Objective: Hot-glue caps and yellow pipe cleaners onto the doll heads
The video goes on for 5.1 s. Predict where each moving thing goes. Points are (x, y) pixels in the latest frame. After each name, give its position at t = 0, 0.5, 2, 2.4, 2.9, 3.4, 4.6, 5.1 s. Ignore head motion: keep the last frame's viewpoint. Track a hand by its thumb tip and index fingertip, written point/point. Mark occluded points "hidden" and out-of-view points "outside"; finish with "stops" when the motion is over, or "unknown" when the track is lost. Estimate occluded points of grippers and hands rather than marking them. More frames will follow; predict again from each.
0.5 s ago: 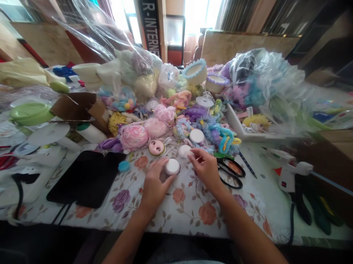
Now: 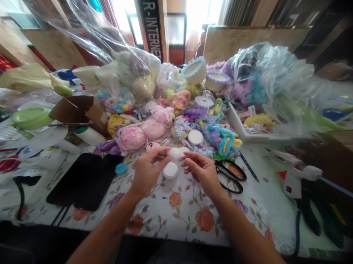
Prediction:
small thin white cap: (175, 153) (146, 113) hidden hidden hidden (142, 119) stops
pink doll head with yellow pipe cleaner: (199, 169) (199, 169) (199, 169) (199, 169) (199, 169) (199, 169) (202, 162) (193, 163)
left hand: (169, 153)/(168, 146) (147, 111)/(144, 113) (186, 156)/(180, 151) (192, 165)/(195, 151) (141, 119)/(139, 106) (170, 150)/(168, 148) (187, 157)/(188, 158) (189, 169)/(190, 155)
right hand: (185, 160)/(183, 155) (184, 162)/(180, 162) (187, 159)/(184, 153) (189, 156)/(184, 151) (192, 154)/(189, 152) (204, 149)/(203, 149) (206, 165)/(205, 153) (190, 171)/(201, 163)

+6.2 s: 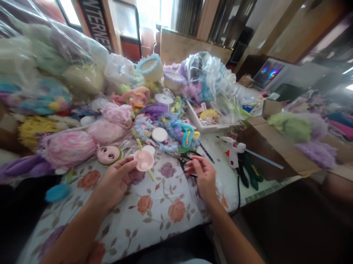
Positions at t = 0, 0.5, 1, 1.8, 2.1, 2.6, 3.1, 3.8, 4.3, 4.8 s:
pink doll head with yellow pipe cleaner: (144, 160) (139, 160) (147, 180) (145, 169) (134, 163) (126, 161) (126, 160) (125, 164) (126, 161) (123, 163)
black-handled scissors: (186, 161) (186, 161) (186, 161) (186, 161) (185, 162) (186, 164) (180, 172) (172, 179) stops
left hand: (139, 160)/(139, 157) (135, 159)/(136, 157) (148, 170)/(154, 168) (145, 174)/(152, 161) (132, 160)/(144, 154) (123, 155)/(140, 149) (123, 161)/(133, 143) (128, 168)/(134, 148) (125, 158)/(130, 143) (116, 152)/(134, 148)
right hand: (194, 158)/(191, 157) (246, 166)/(258, 162) (156, 174)/(156, 167) (152, 175)/(155, 163) (183, 163)/(187, 158) (188, 166)/(193, 165) (173, 180)/(181, 179) (171, 185)/(177, 186) (171, 185)/(178, 184) (170, 183)/(178, 182)

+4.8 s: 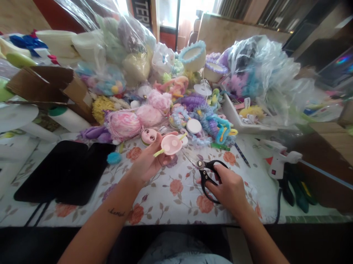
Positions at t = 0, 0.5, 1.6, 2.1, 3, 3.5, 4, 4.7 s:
pink doll head with yellow pipe cleaner: (172, 144) (175, 145) (177, 148) stops
black-handled scissors: (206, 170) (206, 171) (200, 179) (201, 178) (201, 177) stops
left hand: (162, 134)/(176, 134) (171, 150)/(176, 150) (170, 144)/(181, 149) (171, 145)/(179, 147) (172, 146)/(180, 142) (173, 148)/(181, 144) (174, 149)/(179, 147) (175, 150)/(179, 147)
right hand: (204, 175)/(211, 175) (207, 177)/(212, 176) (201, 188)/(205, 191) (205, 185)/(210, 192) (206, 185)/(211, 188) (207, 184)/(214, 190) (208, 185)/(217, 188) (206, 184)/(216, 187)

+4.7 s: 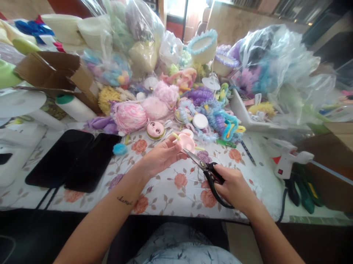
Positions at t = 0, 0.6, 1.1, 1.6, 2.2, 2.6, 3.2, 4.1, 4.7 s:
left hand: (183, 144)/(187, 141) (183, 144)/(187, 138) (185, 148)/(188, 137) (184, 144)/(191, 134) (186, 147)/(191, 134) (186, 146)/(188, 133) (186, 148)/(189, 135) (186, 146)/(186, 133) (186, 146)/(185, 131)

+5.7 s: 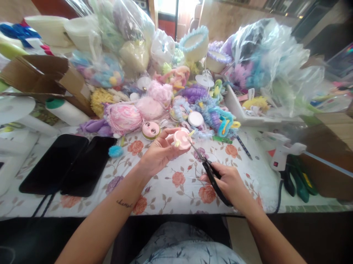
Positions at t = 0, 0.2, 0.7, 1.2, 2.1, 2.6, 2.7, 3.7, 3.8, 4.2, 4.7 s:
pink doll head with yellow pipe cleaner: (182, 139) (181, 137) (180, 132) (186, 137) (197, 145) (192, 147) (193, 147) (211, 137) (211, 136) (210, 137) (207, 138)
black-handled scissors: (208, 168) (211, 167) (220, 157) (229, 157) stops
left hand: (181, 145)/(182, 131) (179, 143)/(180, 127) (173, 135)/(177, 123) (179, 141)/(185, 128) (184, 145)/(184, 145) (186, 150)/(186, 155) (180, 142)/(180, 149) (190, 157)/(192, 162) (191, 158)/(193, 163) (187, 164)/(193, 165) (35, 30)/(27, 49)
right hand: (203, 175)/(210, 181) (205, 173)/(211, 178) (223, 157)/(223, 150) (193, 145)/(193, 127) (198, 147)/(194, 140) (195, 150)/(191, 142) (194, 150)/(191, 141) (213, 131)/(204, 136) (214, 131)/(205, 136) (210, 133)/(204, 137) (207, 134)/(201, 138)

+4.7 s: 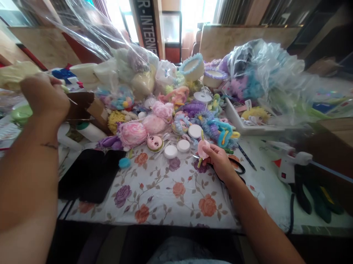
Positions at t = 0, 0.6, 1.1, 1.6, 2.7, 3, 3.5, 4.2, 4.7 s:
pink doll head with yellow pipe cleaner: (204, 150) (205, 148) (193, 154) (191, 160) (192, 163) (192, 164) (192, 167) (193, 166) (194, 164)
left hand: (76, 81)/(71, 93) (147, 114)/(147, 103) (188, 154)/(187, 155) (185, 154)/(189, 158) (187, 163)/(188, 165) (190, 164)/(190, 168) (189, 164)/(192, 162) (184, 162)/(186, 166) (179, 158)/(180, 166)
right hand: (203, 146)/(198, 149) (210, 141)/(199, 142) (200, 150)/(196, 149) (196, 153)/(194, 156) (195, 161)/(194, 159) (192, 163)/(193, 161) (191, 164)/(193, 163) (187, 161)/(190, 162) (192, 155)/(192, 162)

